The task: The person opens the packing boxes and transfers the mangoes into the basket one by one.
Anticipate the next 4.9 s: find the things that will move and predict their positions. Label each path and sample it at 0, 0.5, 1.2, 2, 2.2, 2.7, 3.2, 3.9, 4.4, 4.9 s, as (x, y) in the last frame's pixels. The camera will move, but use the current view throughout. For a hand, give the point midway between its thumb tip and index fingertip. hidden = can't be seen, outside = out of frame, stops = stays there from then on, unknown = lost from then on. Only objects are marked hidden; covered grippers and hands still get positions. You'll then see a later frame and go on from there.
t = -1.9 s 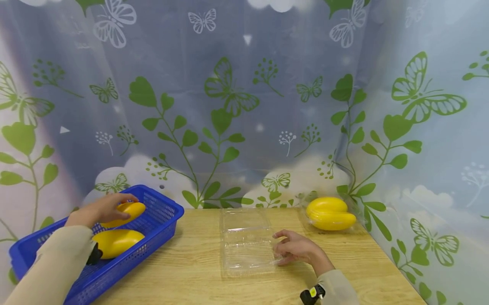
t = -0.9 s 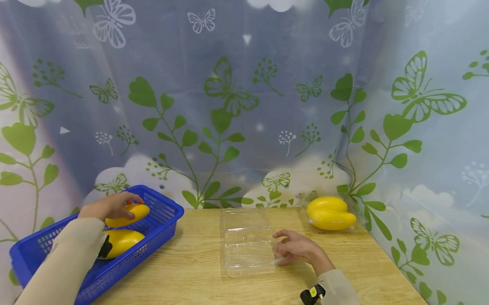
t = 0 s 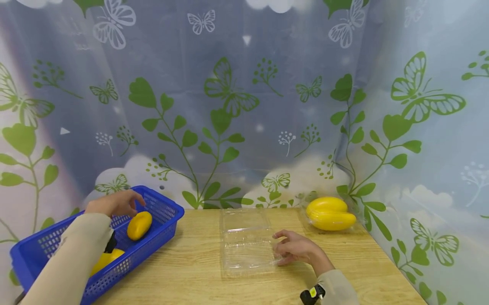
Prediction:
empty clear plastic clamshell box: (248, 244) (249, 245) (247, 244) (246, 244) (246, 244) (245, 245) (241, 244) (222, 242) (213, 239) (209, 239)
left hand: (146, 208) (154, 207) (173, 201) (211, 222) (216, 227) (219, 233) (217, 235) (200, 236) (192, 235) (189, 231)
right hand: (273, 239) (272, 239) (271, 238) (270, 235) (269, 236) (268, 235) (265, 236) (247, 233) (238, 231) (234, 231)

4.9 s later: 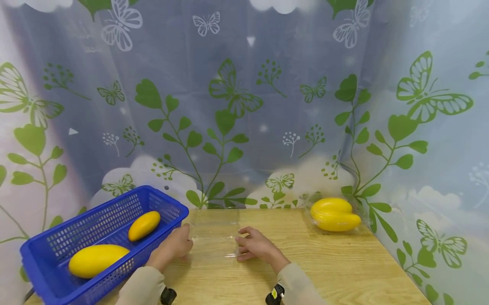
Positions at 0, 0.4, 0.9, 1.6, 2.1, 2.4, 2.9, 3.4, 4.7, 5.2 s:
clear plastic clamshell box of mangoes: (335, 218) (335, 218) (335, 218) (335, 218) (335, 218) (334, 217) (329, 218) (318, 223) (287, 239) (285, 239)
long yellow mango: (338, 222) (338, 222) (338, 222) (338, 222) (338, 222) (336, 221) (330, 223) (320, 227) (288, 248) (285, 248)
left hand: (193, 230) (196, 227) (203, 220) (229, 214) (244, 218) (251, 221) (258, 227) (266, 227) (268, 234) (265, 235)
right hand: (238, 231) (239, 230) (249, 228) (279, 220) (337, 201) (354, 202) (351, 206) (340, 210) (309, 225) (308, 225)

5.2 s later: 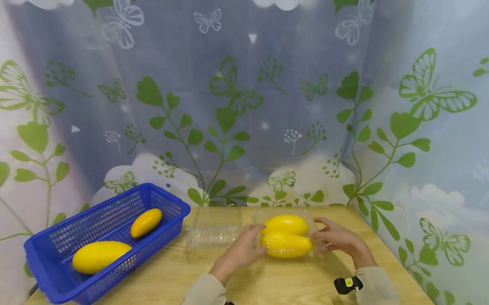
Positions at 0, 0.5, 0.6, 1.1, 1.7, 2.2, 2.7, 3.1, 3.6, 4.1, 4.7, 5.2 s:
right hand: (309, 223) (309, 223) (309, 223) (304, 228) (305, 233) (304, 234) (304, 234) (303, 232) (299, 233) (299, 235) (302, 229) (308, 226)

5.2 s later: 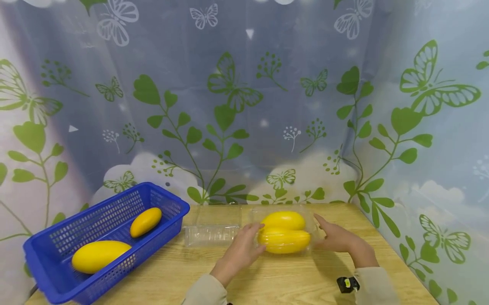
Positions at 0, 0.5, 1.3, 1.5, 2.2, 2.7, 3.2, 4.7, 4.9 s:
long yellow mango: (284, 241) (283, 238) (282, 240) (282, 240) (283, 241) (283, 240) (284, 241) (287, 245) (290, 252)
left hand: (265, 232) (264, 231) (260, 230) (260, 232) (259, 236) (259, 237) (259, 237) (260, 216) (261, 213)
right hand: (309, 224) (307, 226) (306, 228) (307, 228) (307, 228) (308, 228) (309, 229) (313, 231) (317, 235)

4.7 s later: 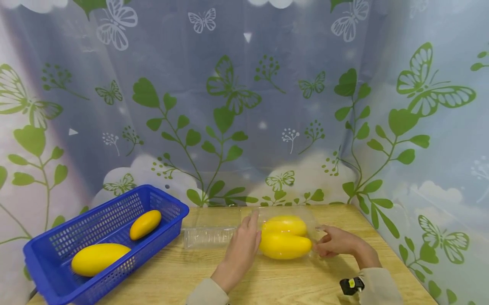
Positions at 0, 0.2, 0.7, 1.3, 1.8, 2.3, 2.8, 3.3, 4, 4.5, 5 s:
long yellow mango: (286, 247) (289, 254) (290, 258) (288, 262) stops
left hand: (259, 217) (260, 215) (259, 212) (252, 217) (253, 222) (252, 229) (252, 232) stops
right hand: (312, 232) (316, 236) (318, 240) (316, 241) (316, 241) (315, 242) (316, 242) (314, 241) (315, 238) (315, 235) (313, 232)

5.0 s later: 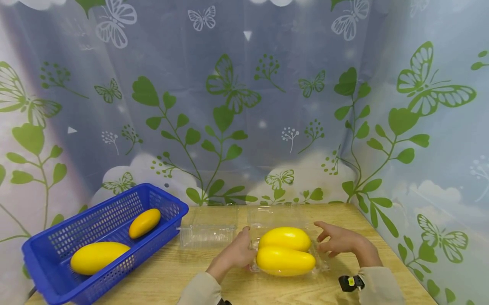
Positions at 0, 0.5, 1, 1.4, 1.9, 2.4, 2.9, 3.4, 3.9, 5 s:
long yellow mango: (286, 261) (286, 261) (286, 261) (286, 261) (286, 261) (287, 260) (286, 260) (287, 260) (288, 253) (272, 250)
left hand: (252, 234) (252, 234) (253, 234) (254, 230) (271, 240) (282, 252) (281, 252) (283, 250) (283, 245) (268, 241)

